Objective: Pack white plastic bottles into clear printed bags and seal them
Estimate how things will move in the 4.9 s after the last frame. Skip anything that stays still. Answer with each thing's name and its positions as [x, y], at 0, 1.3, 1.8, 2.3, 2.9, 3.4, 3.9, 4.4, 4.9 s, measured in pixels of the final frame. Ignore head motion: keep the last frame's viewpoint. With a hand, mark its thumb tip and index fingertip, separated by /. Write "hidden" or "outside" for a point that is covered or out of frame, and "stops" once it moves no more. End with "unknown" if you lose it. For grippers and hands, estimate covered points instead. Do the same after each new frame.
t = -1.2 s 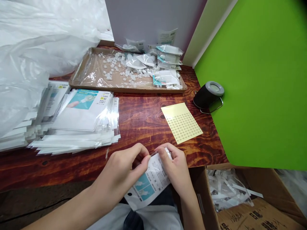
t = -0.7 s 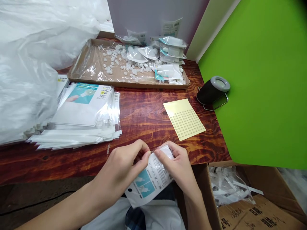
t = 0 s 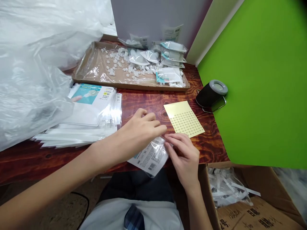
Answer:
clear printed bag with white bottles: [151, 153] [146, 161] [146, 151] [142, 146] [142, 148] [144, 148] [142, 142] [139, 135] [141, 143]
left hand: [158, 132]/[156, 139] [163, 141]/[156, 143] [156, 132]/[152, 137] [159, 123]/[160, 117] [156, 136]/[160, 131] [156, 138]/[159, 135] [155, 135]/[161, 130] [96, 152]/[115, 149] [114, 139]/[112, 139]
right hand: [168, 144]/[163, 140] [177, 169]/[175, 174] [176, 170]/[188, 139] [147, 163]/[142, 158] [141, 171]/[130, 178] [140, 195]/[131, 195] unknown

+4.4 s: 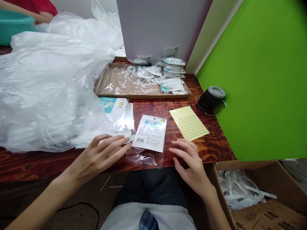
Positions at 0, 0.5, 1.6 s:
clear printed bag with white bottles: [151, 135] [156, 138] [155, 150]
left hand: [117, 150]/[132, 147] [136, 134]/[136, 134] [141, 127]/[142, 130]
right hand: [175, 157]/[168, 152] [180, 137]/[174, 135] [174, 128]/[169, 131]

